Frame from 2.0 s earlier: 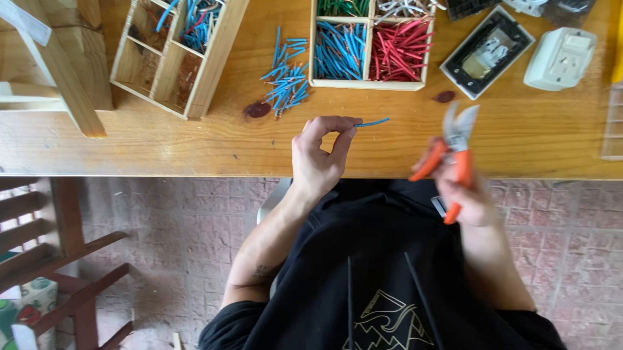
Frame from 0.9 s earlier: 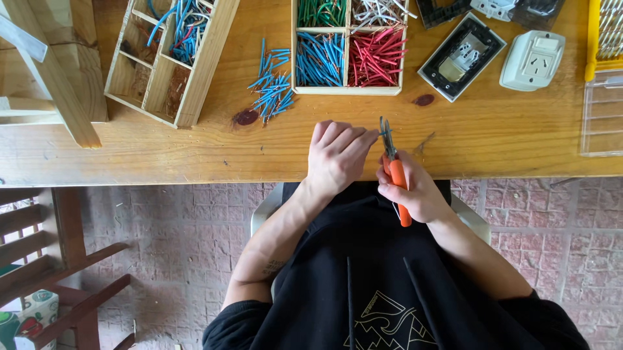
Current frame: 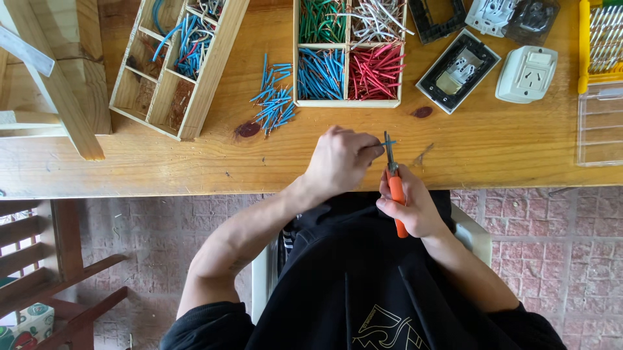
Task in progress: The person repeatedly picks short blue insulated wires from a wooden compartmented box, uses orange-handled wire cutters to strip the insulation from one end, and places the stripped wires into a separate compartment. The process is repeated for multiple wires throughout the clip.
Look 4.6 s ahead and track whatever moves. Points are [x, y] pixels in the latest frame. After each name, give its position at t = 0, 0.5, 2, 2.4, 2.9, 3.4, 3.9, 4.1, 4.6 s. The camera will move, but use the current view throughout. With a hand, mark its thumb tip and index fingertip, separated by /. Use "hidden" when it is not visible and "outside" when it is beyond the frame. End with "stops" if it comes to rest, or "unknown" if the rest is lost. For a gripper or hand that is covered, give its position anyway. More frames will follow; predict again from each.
orange-handled wire cutters: [394, 181] [399, 183] [403, 187] [400, 187] [404, 189] [427, 142] [426, 134] stops
short blue wire: [383, 144] [388, 143] [393, 147] [391, 146] [391, 145] [381, 143] [385, 160] [386, 163] hidden
left hand: [377, 147]/[377, 146] [376, 141]/[379, 139] [386, 149]/[383, 145] [383, 145]/[379, 158] [385, 144]/[383, 162] [374, 144]/[377, 141] [380, 157]/[375, 163] [380, 163]/[375, 165] [364, 151]/[369, 152]
right hand: [380, 200]/[381, 182] [385, 202]/[388, 195] [385, 209]/[388, 193] [385, 210]/[386, 191] [387, 213]/[388, 195] [410, 146]/[440, 116] [395, 153]/[391, 175] [394, 160]/[388, 173] [396, 153]/[402, 147]

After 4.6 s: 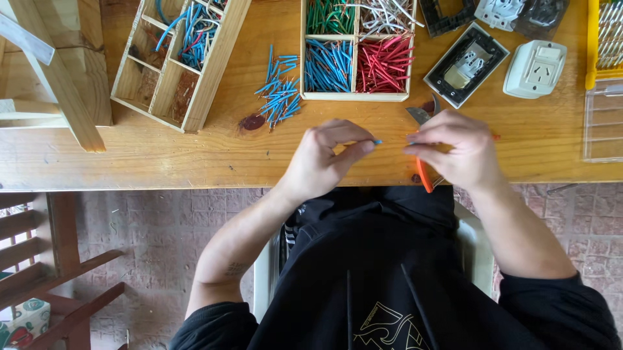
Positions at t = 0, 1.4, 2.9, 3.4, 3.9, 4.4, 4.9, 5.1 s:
orange-handled wire cutters: [428, 124] [428, 124] [428, 124] [428, 124] [428, 124] [428, 124] [434, 130] [456, 144]
left hand: [373, 143]/[377, 144] [244, 67]/[236, 58] [297, 65]/[296, 66] [271, 72]/[268, 64] [276, 70]/[279, 62] [314, 73]/[311, 65] [317, 56]/[325, 46] [340, 67]/[349, 57]
right hand: [403, 146]/[409, 141] [382, 130]/[385, 132] [455, 141]/[463, 137] [417, 157]/[454, 121] [434, 142]/[449, 122] [436, 140]/[453, 121] [419, 160]/[457, 125] [445, 166]/[473, 136]

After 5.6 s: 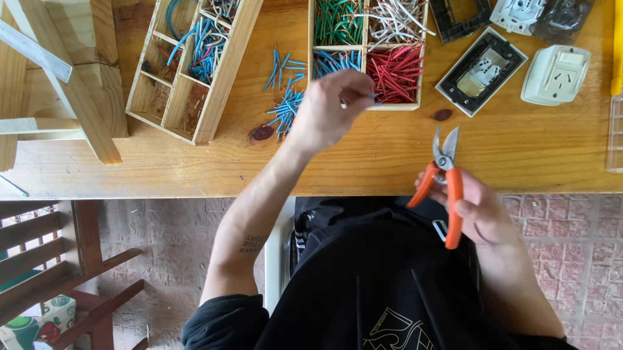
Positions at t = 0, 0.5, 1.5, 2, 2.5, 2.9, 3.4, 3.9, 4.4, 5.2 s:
orange-handled wire cutters: [443, 179] [423, 195] [413, 190] [414, 189] [409, 190] [414, 190] [418, 195] [417, 196] [418, 196] [409, 203]
short blue wire: [371, 96] [390, 137] [403, 158] [404, 154] [399, 150] [404, 153] [407, 155] [408, 155] [407, 153] [396, 158]
left hand: [371, 101]/[373, 89] [386, 135]/[384, 135] [400, 155]/[398, 154] [398, 154]/[398, 155] [393, 151]/[392, 155] [389, 148]/[390, 155] [389, 154]/[398, 152] [390, 154]/[394, 157] [403, 155]/[394, 156] [387, 160]/[383, 162]
right hand: [454, 204]/[428, 173] [438, 204]/[415, 180] [407, 206]/[409, 177] [407, 202]/[408, 176] [400, 205]/[405, 176] [405, 205]/[409, 179] [410, 212]/[413, 181] [408, 217]/[415, 184] [409, 216]/[417, 184] [399, 220]/[408, 187]

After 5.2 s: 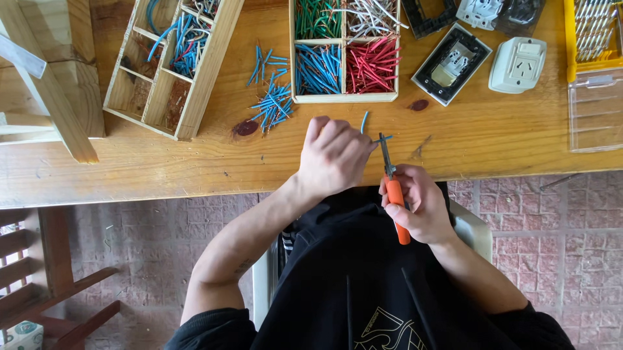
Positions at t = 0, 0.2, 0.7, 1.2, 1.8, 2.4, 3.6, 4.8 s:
orange-handled wire cutters: [393, 187] [390, 189] [398, 187] [421, 135] [427, 128] stops
short blue wire: [379, 140] [376, 143] [376, 135] [375, 139] [396, 168] [396, 165] [392, 160] [387, 169]
left hand: [371, 142]/[367, 145] [367, 135]/[361, 145] [368, 124]/[364, 156] [370, 140]/[371, 141] [393, 166]/[393, 160] [390, 163]/[388, 165] [384, 162]/[385, 163] [377, 172]/[383, 171]
right hand: [384, 206]/[391, 175] [382, 208]/[388, 176] [389, 207]/[400, 169] [403, 152]/[432, 116] [403, 165]/[400, 175] [401, 164]/[398, 166] [390, 160]/[396, 156] [389, 169]/[393, 163]

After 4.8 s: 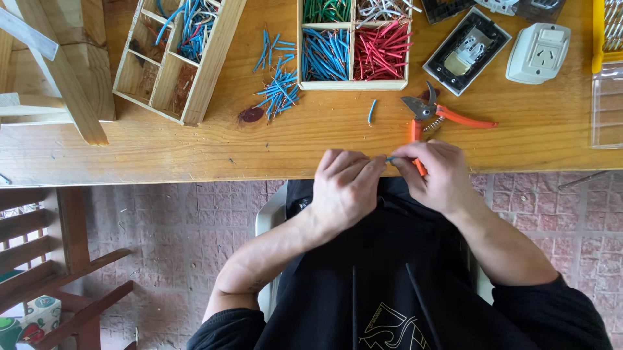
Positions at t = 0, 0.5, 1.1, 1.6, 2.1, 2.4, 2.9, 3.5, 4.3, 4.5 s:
short blue wire: [388, 159] [389, 163] [389, 153] [388, 161] [393, 164] [385, 142] [402, 132] [387, 155] [388, 158] [388, 162]
left hand: [378, 163]/[383, 161] [380, 162]/[380, 167] [378, 149]/[378, 154] [379, 158]/[380, 161] [383, 161]/[381, 167] [371, 147]/[374, 146] [374, 146]/[378, 134] [381, 155]/[382, 152] [381, 154]/[380, 157] [380, 157]/[378, 162]
right hand: [390, 159]/[395, 154] [396, 157]/[396, 176] [397, 149]/[390, 158] [393, 162]/[396, 171] [397, 163]/[396, 171] [397, 149]/[386, 144] [407, 132]/[401, 132] [390, 154]/[386, 152] [391, 157]/[393, 156] [391, 160]/[394, 161]

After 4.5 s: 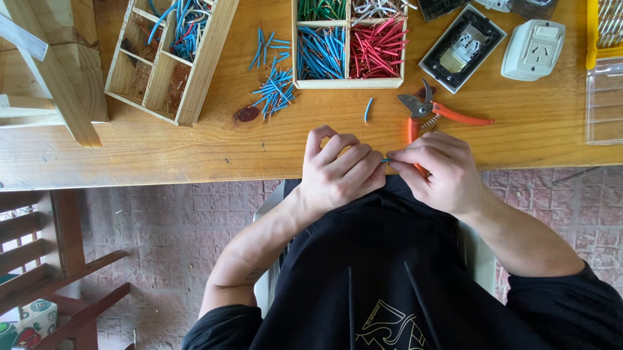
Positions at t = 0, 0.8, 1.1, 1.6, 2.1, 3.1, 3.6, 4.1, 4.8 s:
short blue wire: [386, 160] [386, 161] [385, 172] [379, 152] [379, 148] [431, 108] [412, 130] [391, 153] [382, 148]
left hand: [378, 156]/[376, 161] [382, 161]/[377, 163] [379, 167]/[372, 174] [368, 151]/[366, 167] [373, 147]/[372, 144] [227, 63]/[228, 62] [322, 107]/[293, 64] [383, 151]/[378, 126] [369, 143]/[363, 118]
right hand: [389, 159]/[392, 159] [389, 161]/[389, 159] [390, 169]/[389, 171] [383, 153]/[387, 150] [385, 138]/[382, 165] [430, 111]/[424, 106] [395, 142]/[398, 158] [393, 150]/[390, 172] [387, 137]/[384, 162]

